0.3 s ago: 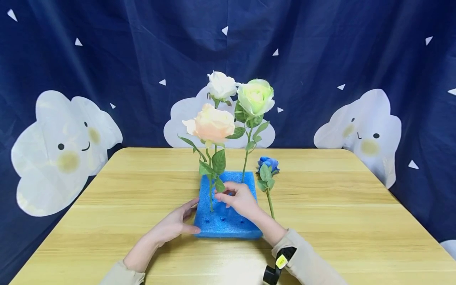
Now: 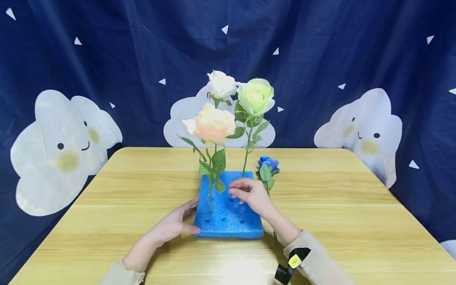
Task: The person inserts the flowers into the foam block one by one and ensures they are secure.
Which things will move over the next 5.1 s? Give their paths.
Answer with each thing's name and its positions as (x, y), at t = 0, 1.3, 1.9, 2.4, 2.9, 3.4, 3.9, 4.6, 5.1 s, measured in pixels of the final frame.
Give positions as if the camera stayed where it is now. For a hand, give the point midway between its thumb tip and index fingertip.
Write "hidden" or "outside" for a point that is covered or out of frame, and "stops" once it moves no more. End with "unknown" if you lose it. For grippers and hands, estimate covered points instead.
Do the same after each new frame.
blue artificial rose: (268, 188) (268, 188) (267, 190) (269, 190) (272, 188) (283, 176) (294, 166) (299, 154) (282, 152)
right hand: (229, 190) (275, 197) (268, 200) (269, 203) (272, 202) (281, 192) (288, 184) (287, 180) (268, 180)

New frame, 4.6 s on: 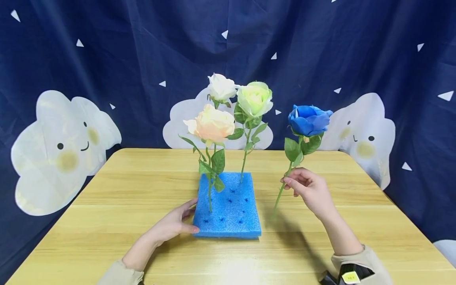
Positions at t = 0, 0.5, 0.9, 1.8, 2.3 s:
blue artificial rose: (296, 154) (281, 152) (269, 157) (259, 162) (252, 166)
right hand: (284, 180) (266, 180) (255, 183) (248, 189) (245, 194)

